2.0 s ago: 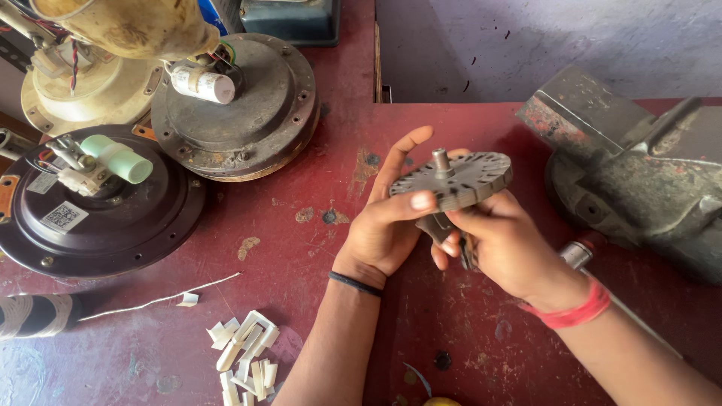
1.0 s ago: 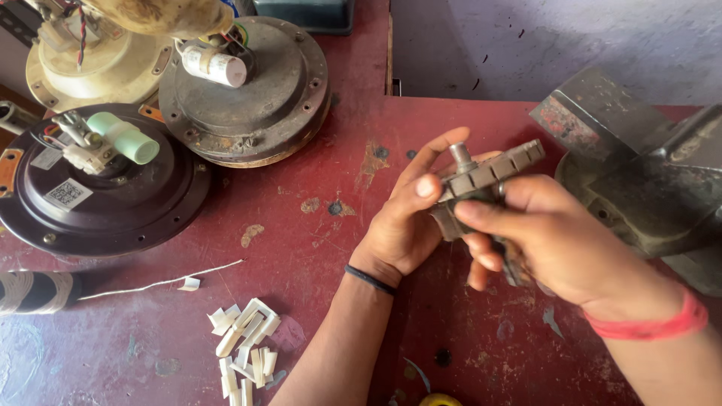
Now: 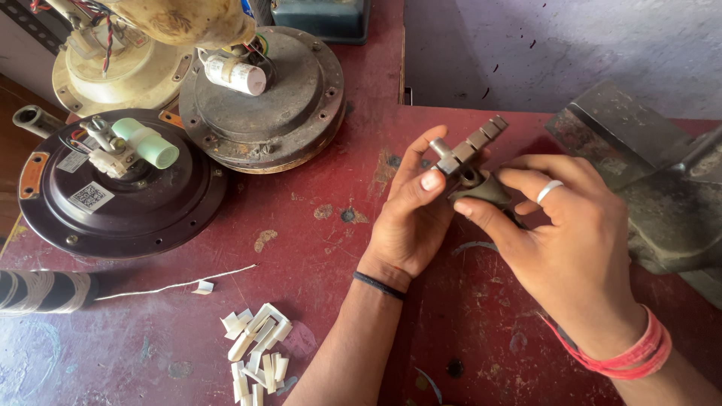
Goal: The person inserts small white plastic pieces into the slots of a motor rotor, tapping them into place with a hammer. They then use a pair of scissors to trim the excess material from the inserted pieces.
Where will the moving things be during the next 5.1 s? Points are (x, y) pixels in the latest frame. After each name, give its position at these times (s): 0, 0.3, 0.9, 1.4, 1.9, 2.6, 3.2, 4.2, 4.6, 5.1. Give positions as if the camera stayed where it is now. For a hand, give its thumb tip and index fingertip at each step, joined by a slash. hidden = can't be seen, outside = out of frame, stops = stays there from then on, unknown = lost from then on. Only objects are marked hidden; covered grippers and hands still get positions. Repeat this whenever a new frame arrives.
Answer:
slotted metal rotor disc with shaft: (465, 153) (481, 165) (491, 175) (492, 175) (494, 179) (484, 175) (496, 179) (482, 176) (482, 174) (489, 181)
dark green sandpaper strip: (485, 192) (458, 214) (484, 209) (484, 211) (467, 225) (465, 219) (485, 216) (470, 221) (460, 223) (496, 214)
left hand: (435, 177)/(447, 127) (443, 191)/(458, 136) (461, 197)/(468, 132) (456, 199)/(468, 137) (455, 204)/(470, 138) (437, 200)/(466, 138) (457, 200)/(468, 138) (470, 200)/(458, 135) (449, 195)/(463, 137) (473, 206)/(467, 136)
right hand: (469, 206)/(497, 178) (506, 181)/(480, 200) (485, 206)/(475, 217) (485, 210)/(492, 210) (480, 219)/(478, 220) (482, 200)/(462, 221) (475, 220)/(500, 229) (471, 209)/(469, 208) (482, 212)/(471, 224) (485, 217)/(492, 208)

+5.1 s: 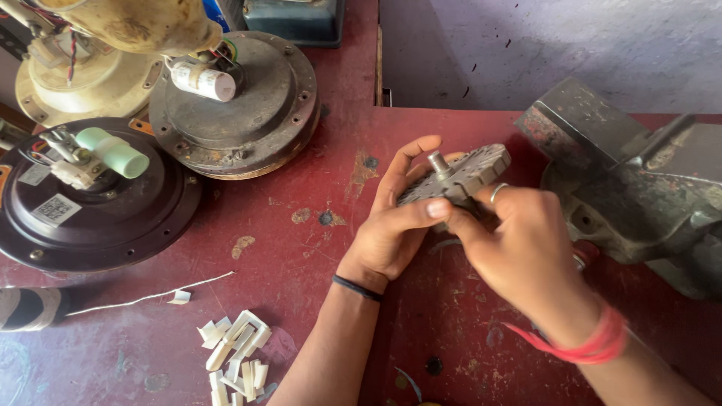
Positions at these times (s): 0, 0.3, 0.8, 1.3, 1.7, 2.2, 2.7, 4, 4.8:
slotted metal rotor disc with shaft: (457, 180) (453, 173) (399, 148) (410, 157) (416, 169) (429, 171) (412, 165) (393, 154) (411, 162)
dark green sandpaper strip: (469, 212) (434, 217) (533, 164) (501, 128) (424, 143) (447, 144) (438, 146) (463, 329) (463, 329)
left hand: (440, 206)/(436, 136) (409, 189)/(440, 136) (331, 147)/(421, 130) (339, 141)/(436, 120) (357, 143)/(439, 130) (370, 143)/(446, 136) (353, 143)/(423, 131) (324, 139)/(420, 123) (343, 133)/(444, 129)
right hand: (458, 215)/(466, 206) (453, 201)/(447, 213) (543, 163)/(532, 146) (490, 160)/(509, 121) (454, 203)/(436, 167) (467, 193)/(443, 166) (435, 218)/(434, 173) (492, 344)/(495, 320) outside/(578, 394)

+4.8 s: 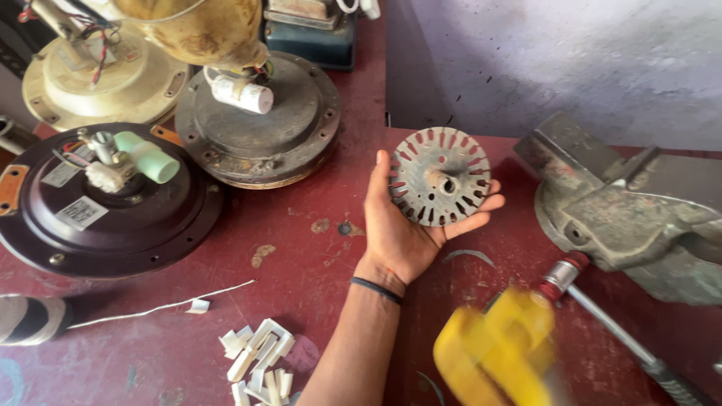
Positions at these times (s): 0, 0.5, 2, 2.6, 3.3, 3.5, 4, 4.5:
yellow-handled scissors: (499, 350) (587, 261) (530, 263) (535, 254) (538, 251) (533, 255) (543, 254) (529, 259)
left hand: (378, 148)/(467, 150) (375, 152)/(452, 147) (374, 157)/(457, 150) (374, 160)/(451, 154) (377, 155)/(452, 138) (375, 160)/(453, 149) (376, 159)/(450, 142) (371, 162)/(452, 150)
right hand: (589, 394)/(589, 383) (530, 200)/(544, 194) (482, 221)/(486, 214) (493, 216)/(497, 207) (487, 211)/(493, 202) (485, 219)/(490, 208) (495, 216)/(495, 210) (481, 225)/(491, 206)

